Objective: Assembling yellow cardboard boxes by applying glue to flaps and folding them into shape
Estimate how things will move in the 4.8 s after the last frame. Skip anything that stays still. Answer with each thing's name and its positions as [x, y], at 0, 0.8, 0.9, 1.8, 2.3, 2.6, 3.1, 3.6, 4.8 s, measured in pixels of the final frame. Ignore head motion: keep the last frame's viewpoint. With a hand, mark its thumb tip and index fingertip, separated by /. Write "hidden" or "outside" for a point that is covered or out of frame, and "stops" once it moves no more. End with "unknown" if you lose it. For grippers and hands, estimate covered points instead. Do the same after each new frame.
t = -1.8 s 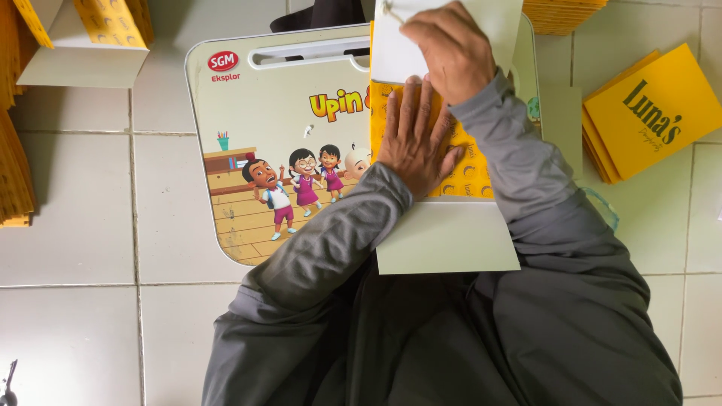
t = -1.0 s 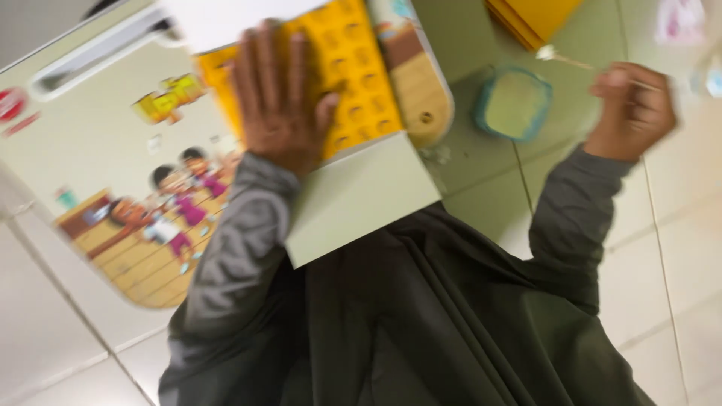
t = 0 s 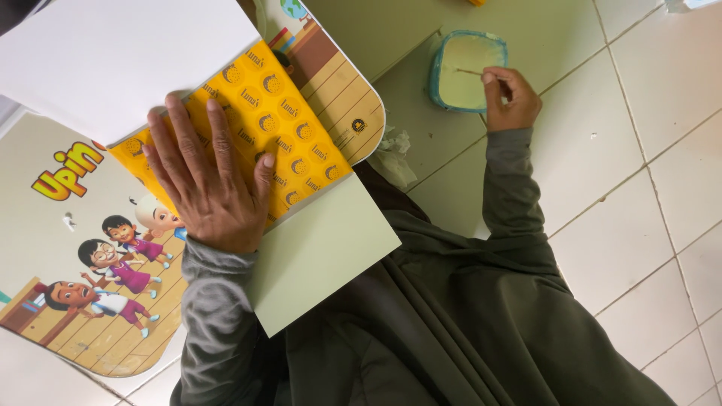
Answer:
wooden glue applicator stick: [477, 73] [447, 21] [369, 23] outside outside outside outside [262, 16] outside
yellow patterned cardboard box with white flaps: [233, 144] [221, 161] [223, 160] [220, 161] stops
left hand: [271, 154]/[211, 104] [265, 161]/[199, 110] [268, 159]/[202, 111] [262, 157]/[197, 111] stops
right hand: [490, 74]/[486, 72] [470, 22]/[468, 12] [385, 18]/[386, 6] outside outside outside outside [261, 1]/outside outside

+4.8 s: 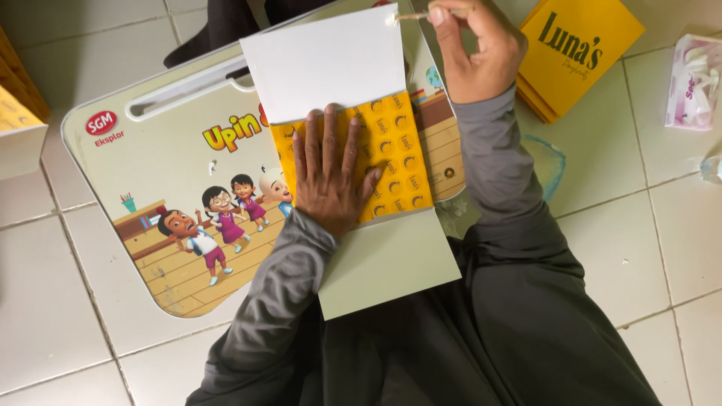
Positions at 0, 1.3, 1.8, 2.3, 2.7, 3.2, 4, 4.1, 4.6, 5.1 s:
wooden glue applicator stick: [424, 16] [413, 17] [351, 47] [646, 119] [554, 170] [542, 166] [525, 173] [539, 167] [337, 95] [291, 79]
left hand: [383, 170]/[356, 121] [318, 144]/[287, 121] [319, 161]/[257, 120] [303, 152]/[255, 124] [306, 160]/[256, 136] [309, 162]/[254, 129] [311, 162]/[251, 121] [310, 159]/[249, 120] [318, 157]/[255, 124] [317, 158]/[257, 120]
right hand: [443, 5]/[437, 5] [426, 13]/[421, 9] [367, 55]/[363, 45] [662, 135]/[683, 118] [562, 177]/[561, 169] [551, 169]/[549, 164] [533, 173]/[535, 169] [554, 170]/[556, 165] [365, 102]/[356, 94] [313, 88]/[304, 82]

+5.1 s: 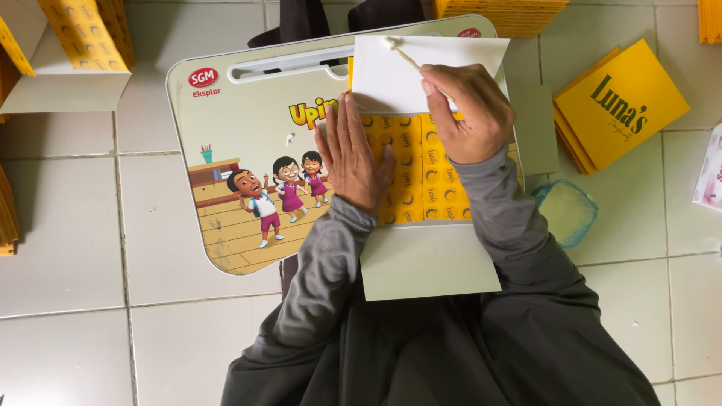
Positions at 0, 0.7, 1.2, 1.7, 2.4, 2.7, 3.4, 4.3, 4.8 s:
wooden glue applicator stick: [415, 65] [392, 65] [419, 65] [465, 66] [477, 67] [479, 67] [463, 68] [417, 67] [385, 117]
right hand: [429, 79]/[429, 70] [405, 81]/[403, 76] [426, 84]/[427, 75] [470, 89]/[473, 79] [481, 93]/[474, 81] [476, 95]/[468, 82] [459, 94]/[464, 81] [433, 84]/[431, 71] [407, 130]/[390, 120]

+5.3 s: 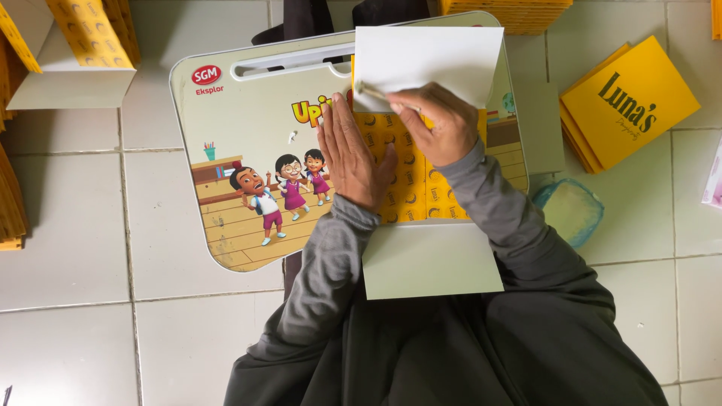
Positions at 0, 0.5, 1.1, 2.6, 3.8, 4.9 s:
wooden glue applicator stick: [381, 96] [380, 34] [613, 161] [611, 217] stops
left hand: [389, 150]/[339, 100] [391, 147]/[342, 101] [385, 149]/[340, 106] [382, 158]/[350, 87] [355, 174]/[386, 145] [403, 166]/[413, 126]
right hand: [406, 107]/[393, 96] [397, 42]/[390, 34] [642, 185]/[643, 189] [507, 126]/[524, 85] [493, 126]/[469, 122] [432, 167]/[444, 114]

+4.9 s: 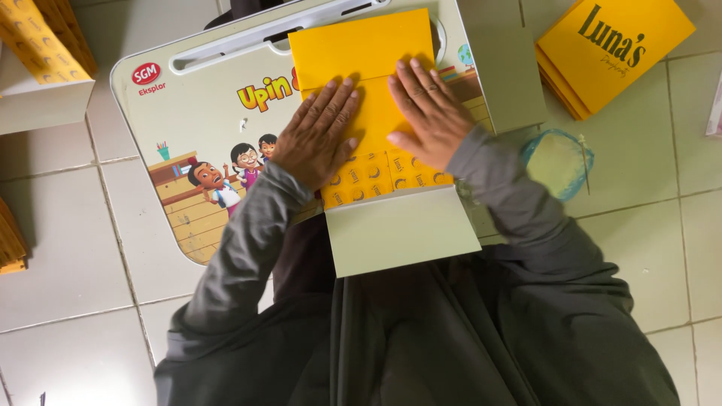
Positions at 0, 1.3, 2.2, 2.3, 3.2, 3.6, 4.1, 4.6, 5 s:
wooden glue applicator stick: [584, 165] [584, 165] [599, 154] [615, 149] [563, 169] [601, 152] [505, 179] [495, 154] [500, 199]
yellow patterned cardboard box with white flaps: [381, 133] [382, 105] [379, 108] [380, 109] [383, 105] [385, 97] [383, 102] stops
left hand: [355, 139]/[358, 95] [375, 112]/[353, 60] [382, 111]/[358, 63] [382, 112]/[358, 64] [385, 113]/[362, 62] [409, 164]/[377, 79] [416, 166]/[375, 81] stops
right hand: [388, 136]/[392, 77] [451, 136]/[457, 98] [614, 164]/[616, 159] [629, 161]/[631, 156] [576, 170]/[570, 170] [637, 161]/[632, 159] [533, 165]/[530, 166] [522, 141]/[520, 143] [526, 186]/[520, 189]

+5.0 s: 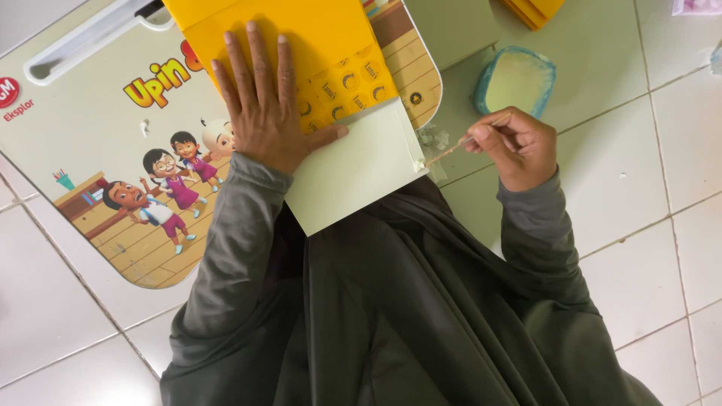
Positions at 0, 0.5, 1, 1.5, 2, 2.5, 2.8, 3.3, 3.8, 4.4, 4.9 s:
wooden glue applicator stick: [453, 148] [409, 190] [401, 204] [440, 176] [436, 146] [430, 125] [440, 160] [354, 230] [356, 227] [350, 221] [374, 208]
yellow patterned cardboard box with white flaps: [300, 65] [308, 70] [310, 72] [309, 72] [308, 71] [307, 69] [306, 70] [308, 78] [311, 74] [315, 67] [314, 68]
left hand: [356, 131]/[281, 39] [359, 127]/[283, 39] [362, 129]/[284, 37] [360, 129]/[283, 39] [361, 128]/[283, 41] [354, 131]/[282, 38] [352, 133]/[282, 39] [354, 133]/[286, 45] [356, 118]/[291, 37] [359, 109]/[293, 36] [358, 110]/[294, 34]
right hand: [477, 127]/[473, 131] [432, 181]/[430, 177] [424, 198]/[418, 199] [468, 174]/[465, 174] [467, 142]/[459, 143] [458, 120]/[452, 120] [470, 152]/[464, 154] [375, 234]/[376, 229] [383, 239]/[381, 237] [374, 243]/[370, 235] [403, 222]/[396, 222]

